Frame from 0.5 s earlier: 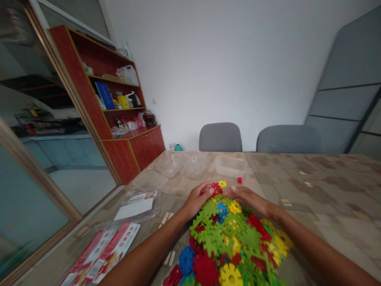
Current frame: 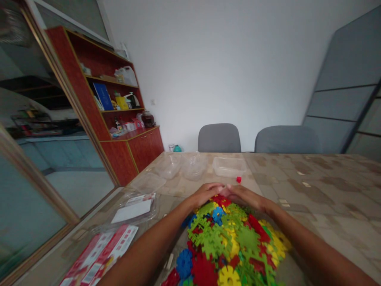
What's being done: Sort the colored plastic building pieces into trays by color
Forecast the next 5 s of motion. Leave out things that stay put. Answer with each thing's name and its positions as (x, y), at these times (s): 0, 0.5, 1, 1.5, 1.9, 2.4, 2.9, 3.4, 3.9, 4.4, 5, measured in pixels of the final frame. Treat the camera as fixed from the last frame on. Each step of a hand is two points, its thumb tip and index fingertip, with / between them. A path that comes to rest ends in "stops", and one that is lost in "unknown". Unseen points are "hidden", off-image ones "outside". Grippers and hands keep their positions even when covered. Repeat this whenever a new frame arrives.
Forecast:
pile of colored plastic building pieces: (226, 242) (227, 246) (231, 272) (231, 260) (226, 251) (229, 244) stops
large translucent rectangular tray: (229, 167) (229, 167) (229, 167) (229, 167) (229, 167) (229, 167) (229, 165) (289, 180) (295, 185) (296, 188) (296, 188)
small clear plastic tray: (194, 164) (194, 164) (194, 164) (194, 164) (194, 164) (194, 164) (194, 164) (194, 164) (195, 161) (197, 155) (236, 185)
small red plastic piece: (239, 180) (229, 192) hidden hidden hidden hidden hidden hidden hidden hidden hidden
left hand: (226, 191)/(225, 187) (207, 203)/(210, 198) (206, 244)/(213, 223) (185, 231)/(188, 216) (191, 209)/(193, 192) (189, 182)/(191, 169) (188, 186)/(191, 171) (190, 185)/(192, 169) (189, 170)/(195, 160) (189, 160)/(190, 160) (218, 190)/(219, 190)
right hand: (228, 184)/(223, 195) (230, 187)/(224, 193) outside/(258, 237) unknown

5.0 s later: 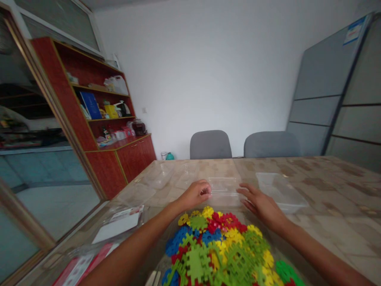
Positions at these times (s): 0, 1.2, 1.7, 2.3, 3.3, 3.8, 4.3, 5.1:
large translucent rectangular tray: (280, 191) (280, 191) (280, 191) (280, 191) (280, 191) (280, 192) (276, 190) (269, 189)
small clear plastic tray: (187, 175) (187, 175) (181, 175) (221, 170) (228, 173) stops
small clear plastic tray: (159, 174) (159, 174) (159, 174) (159, 174) (159, 174) (160, 173) (171, 178) (189, 196)
left hand: (208, 198)/(210, 198) (175, 191)/(178, 191) (180, 197)/(184, 196) (185, 201)/(189, 201) (184, 202)/(188, 200) (168, 178)/(165, 173) (166, 183)/(164, 179) (181, 204)/(180, 206)
right hand: (244, 198)/(236, 193) (209, 189)/(208, 194) (188, 187)/(187, 182) (215, 179)/(214, 174) (240, 178)/(237, 174) (292, 189)/(293, 193) (296, 178)/(291, 176) (257, 177)/(251, 176)

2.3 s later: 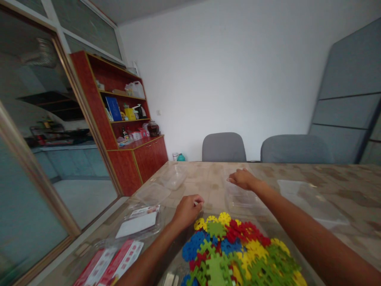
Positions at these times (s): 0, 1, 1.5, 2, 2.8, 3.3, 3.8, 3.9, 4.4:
small clear plastic tray: (238, 174) (251, 180) stops
small clear plastic tray: (173, 176) (173, 176) (175, 174) (186, 180) (205, 200) (214, 197) stops
small clear plastic tray: hidden hidden hidden (185, 183) (185, 183) (185, 183) (185, 184) (185, 184) (215, 179)
left hand: (200, 205)/(204, 205) (200, 205)/(203, 204) (182, 179)/(180, 174) (181, 184)/(179, 180) (197, 208)/(196, 210) (211, 212)/(211, 204) (184, 194)/(183, 190) (181, 192)/(181, 188) (211, 181)/(210, 177)
right hand: (231, 183)/(230, 178) (259, 184)/(255, 179) (322, 201)/(323, 205) (329, 189)/(322, 186) (282, 185)/(274, 183) (290, 186)/(284, 187) (290, 189)/(283, 189) stops

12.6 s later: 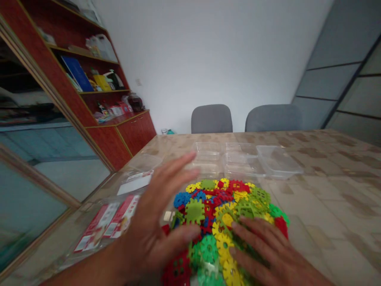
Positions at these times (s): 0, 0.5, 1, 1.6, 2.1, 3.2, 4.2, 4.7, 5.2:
right hand: (253, 277)/(232, 249) (249, 245)/(233, 221) (252, 212)/(244, 195) (253, 230)/(241, 210) (251, 216)/(240, 214) (241, 232)/(234, 230) (234, 203)/(227, 194) (234, 203)/(230, 203) (233, 197)/(225, 198)

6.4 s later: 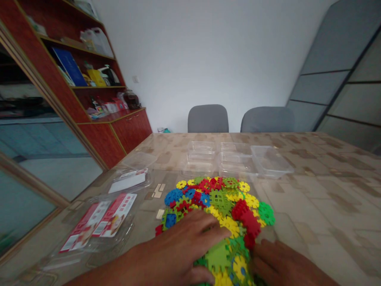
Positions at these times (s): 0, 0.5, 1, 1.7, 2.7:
pile of colored plastic building pieces: (217, 222) (215, 220) (213, 218) (213, 210) (217, 218)
bunch of light green building pieces: hidden hidden (277, 256) (276, 227) (233, 169)
left hand: outside/(232, 241) (213, 265)/(243, 231) outside/(265, 259) (244, 272)/(261, 227) (213, 185)/(220, 176)

